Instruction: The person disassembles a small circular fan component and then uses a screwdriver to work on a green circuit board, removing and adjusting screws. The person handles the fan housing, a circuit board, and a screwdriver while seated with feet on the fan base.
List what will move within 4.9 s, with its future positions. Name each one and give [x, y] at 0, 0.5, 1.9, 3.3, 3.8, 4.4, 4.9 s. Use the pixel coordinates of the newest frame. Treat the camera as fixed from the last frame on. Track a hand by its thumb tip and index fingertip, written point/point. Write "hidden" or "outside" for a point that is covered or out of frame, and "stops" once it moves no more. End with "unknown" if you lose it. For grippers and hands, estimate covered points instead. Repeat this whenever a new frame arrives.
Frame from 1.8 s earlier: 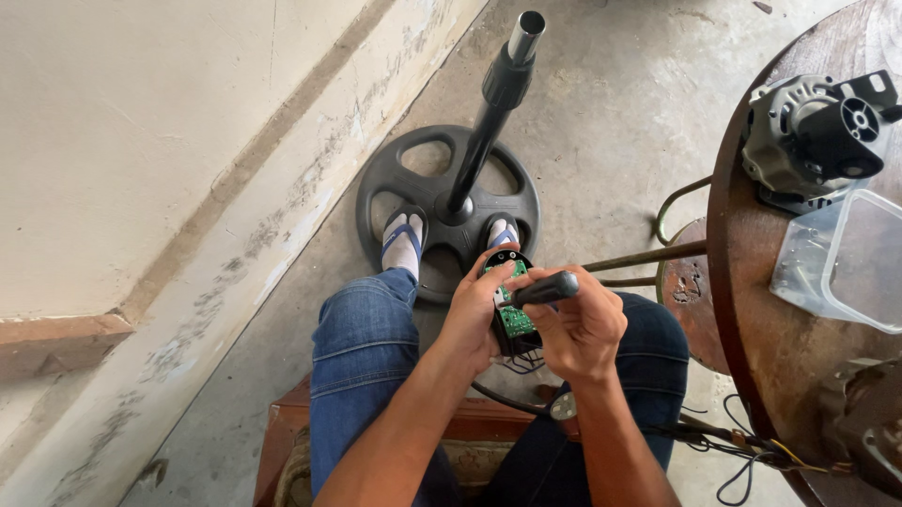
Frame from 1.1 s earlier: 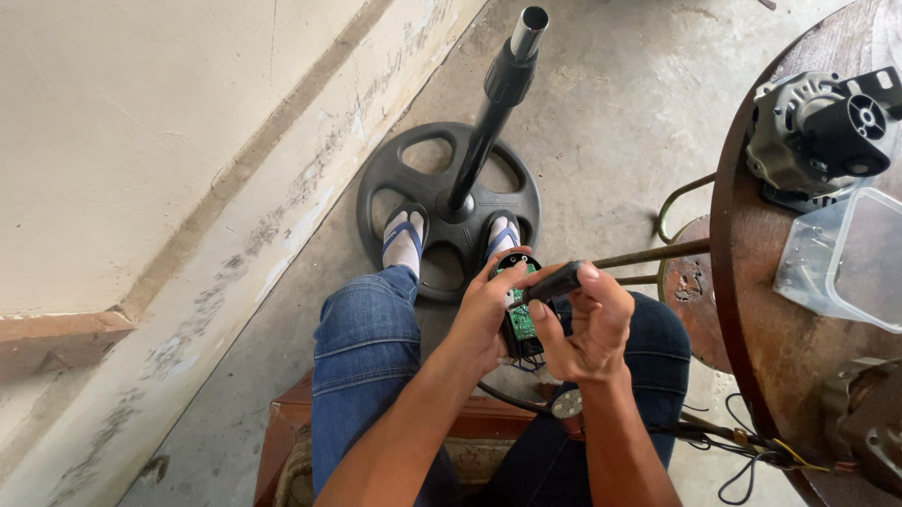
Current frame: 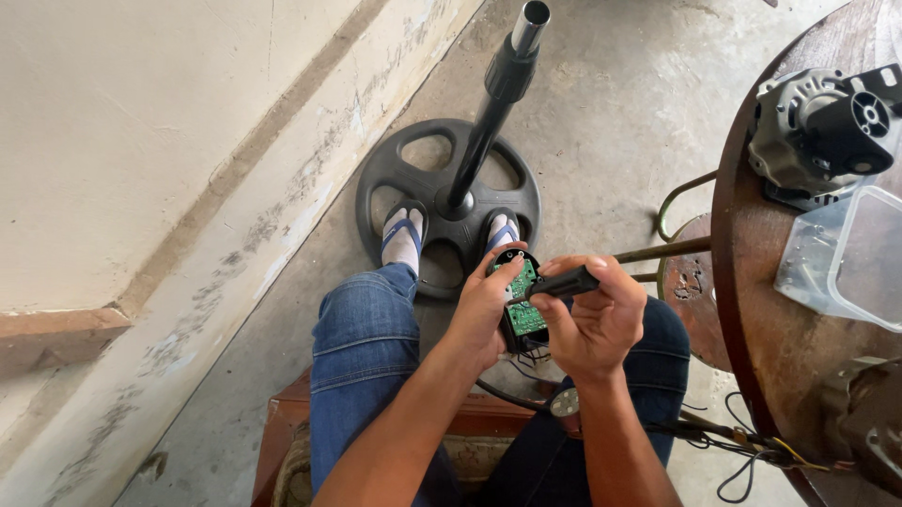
left hand: [517, 258]/[524, 246] [513, 279]/[523, 243] [524, 280]/[530, 247] stops
right hand: [532, 297]/[593, 261] [542, 298]/[604, 263] [558, 292]/[607, 255] [563, 297]/[614, 270] [557, 302]/[609, 273] [566, 293]/[616, 261] [569, 292]/[628, 259]

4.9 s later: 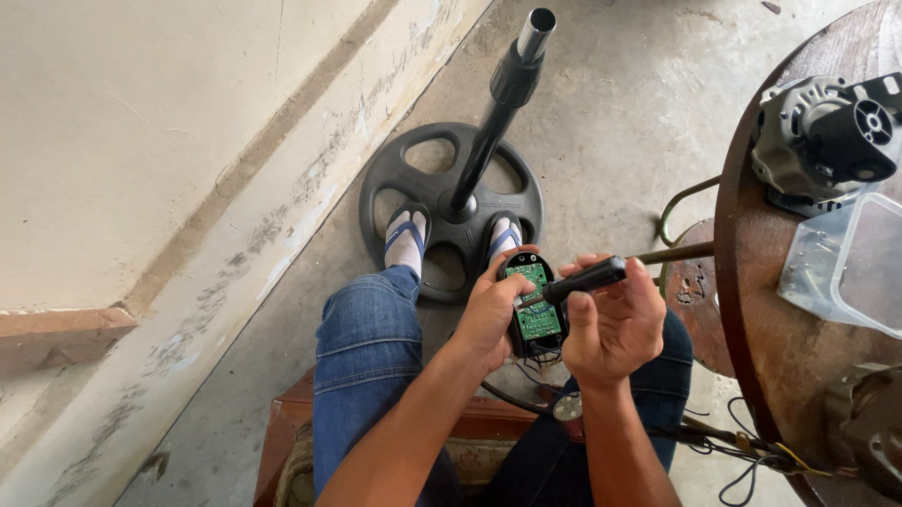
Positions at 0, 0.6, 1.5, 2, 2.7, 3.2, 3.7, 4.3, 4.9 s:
right hand: [574, 294]/[633, 261] [563, 295]/[632, 257] [556, 287]/[574, 250] [560, 286]/[574, 252] [564, 283]/[592, 248] [561, 281]/[604, 238] [555, 294]/[619, 257] [559, 290]/[620, 266] [574, 285]/[643, 250]

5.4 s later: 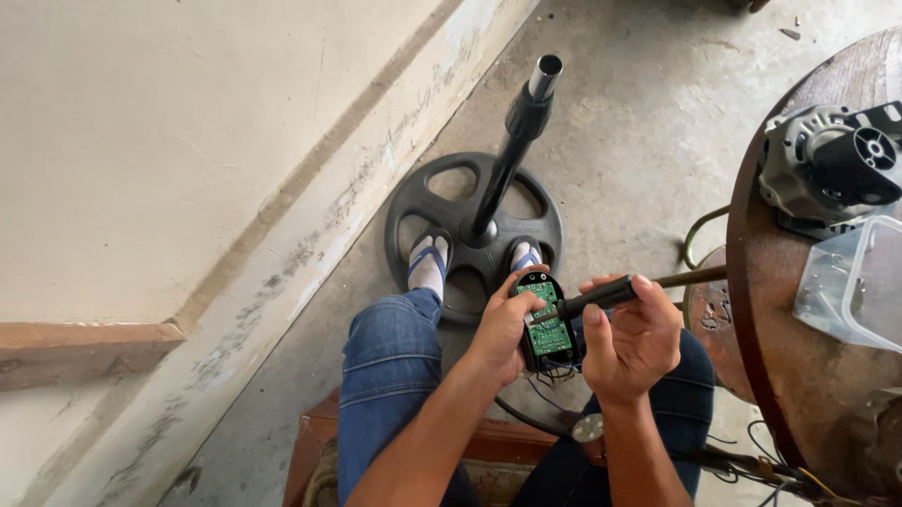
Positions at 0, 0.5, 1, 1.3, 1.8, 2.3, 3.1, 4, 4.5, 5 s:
black-handled screwdriver: [592, 299] [592, 300] [596, 303] [594, 289] [590, 284] [594, 285] [606, 285] [550, 324] [546, 325] [599, 308]
small white plastic tab: hidden hidden hidden hidden hidden [520, 309] [523, 311] hidden hidden [556, 283]
left hand: [539, 303]/[546, 271] [537, 306]/[547, 272] [537, 301]/[545, 269] [528, 287]/[534, 264] [526, 284]/[532, 261] [528, 286]/[534, 262] [532, 293]/[541, 263] [524, 281]/[533, 259] [513, 264]/[531, 256] [513, 261]/[537, 260]
right hand: [588, 307]/[639, 280] [584, 309]/[634, 283] [582, 309]/[634, 284] [587, 298]/[634, 269] [576, 294]/[634, 257] [572, 296]/[637, 266] [595, 292]/[661, 259] [524, 317]/[531, 301] [529, 320]/[532, 309] [568, 290]/[569, 289]

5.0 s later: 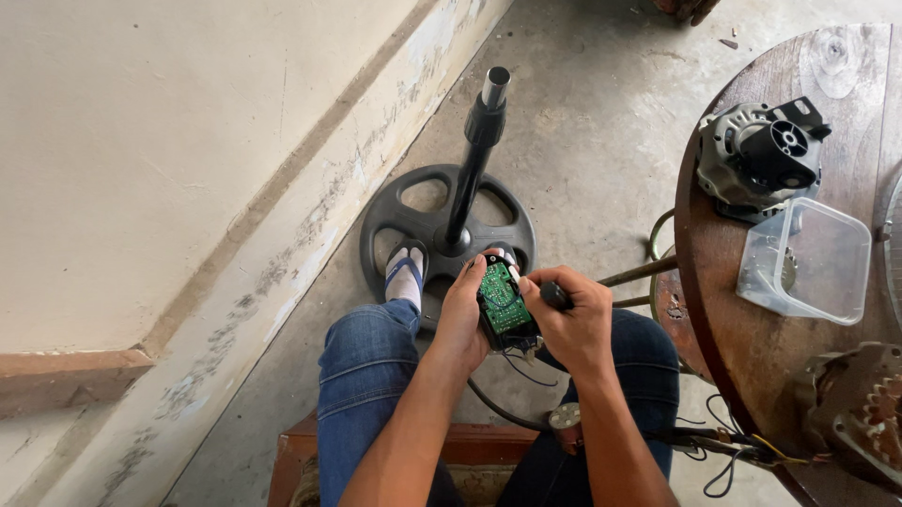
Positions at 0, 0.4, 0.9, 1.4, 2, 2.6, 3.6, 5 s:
black fan control housing with green circuit board: [505, 303] [516, 301] [539, 308] [567, 321] [581, 335] [579, 337] [540, 312] [525, 313]
black-handled screwdriver: [555, 296] [604, 287] [693, 294] [852, 336] [840, 327] [830, 320] [639, 274] [582, 282]
small white plastic tab: [514, 275] [555, 264] [640, 256] [822, 274] [825, 278] hidden hidden hidden
left hand: [475, 258]/[498, 255] [479, 254]/[513, 251] [500, 256]/[536, 255] [537, 265]/[565, 267] [555, 277]/[582, 279] [553, 279]/[579, 282] [504, 267]/[543, 258] [497, 267]/[529, 262]
right hand: [525, 281]/[527, 280] [567, 269]/[563, 274] [655, 264]/[646, 271] [828, 288]/[825, 294] [830, 288]/[827, 299] [820, 284]/[829, 291] [635, 267]/[677, 227] [557, 280]/[611, 264]

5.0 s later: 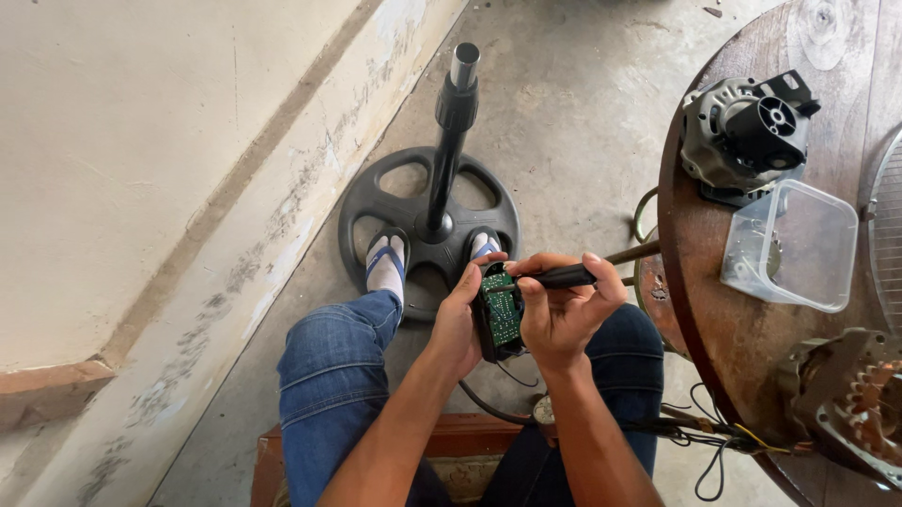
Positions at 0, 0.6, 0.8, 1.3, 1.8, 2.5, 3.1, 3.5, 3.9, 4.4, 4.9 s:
black-handled screwdriver: [551, 279] [531, 280] [531, 282] [525, 280] [529, 273] [523, 279] [525, 283] [522, 276] [514, 277] [514, 277] [518, 267]
right hand: [526, 278]/[579, 260] [517, 301]/[564, 263] [508, 291]/[559, 265] [513, 287]/[545, 259] [513, 280]/[557, 249] [504, 286]/[542, 254] [492, 290]/[519, 263] [500, 285]/[512, 263] [495, 288]/[510, 267] [492, 285]/[506, 261] [500, 278]/[513, 251]

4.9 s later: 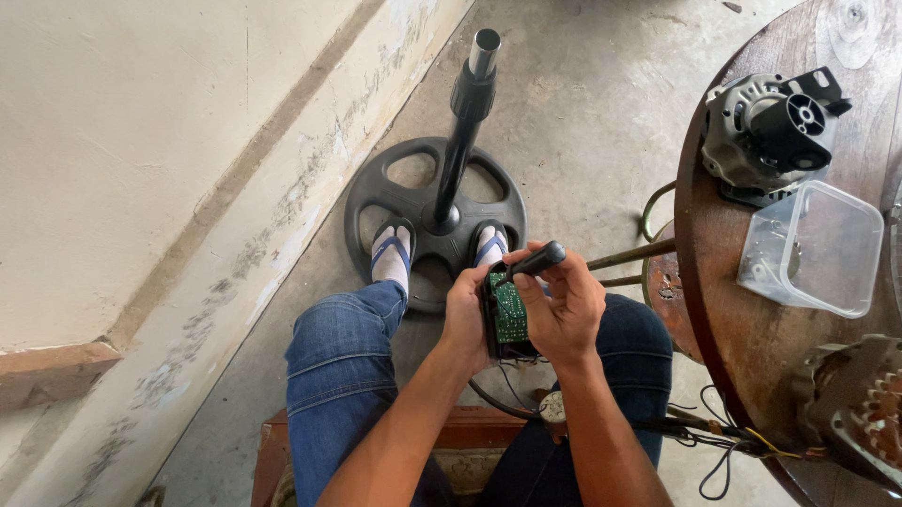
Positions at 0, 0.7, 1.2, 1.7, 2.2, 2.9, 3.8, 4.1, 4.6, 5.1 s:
black fan control housing with green circuit board: [510, 311] [504, 304] [506, 303] [508, 290] [487, 285] [486, 274] [490, 279] [475, 274] [491, 288] [513, 303]
black-handled screwdriver: [534, 262] [536, 262] [541, 257] [559, 252] [578, 240] [560, 243] [566, 241] [570, 251] [562, 279] [551, 268]
left hand: [485, 264]/[522, 264] [474, 262]/[506, 274] [476, 263]/[509, 274] [475, 267]/[510, 249] [481, 276]/[477, 225] [530, 323]/[474, 228] [468, 283]/[468, 222] [491, 285]/[476, 230] [473, 274]/[484, 227] [487, 271]/[515, 248]
right hand: [515, 272]/[530, 245] [515, 272]/[529, 247] [526, 265]/[533, 238] [541, 258]/[557, 232] [574, 240]/[609, 214] [575, 235]/[580, 214] [579, 232]/[588, 212] [562, 246]/[608, 228] [547, 277]/[618, 267] [535, 277]/[590, 245]

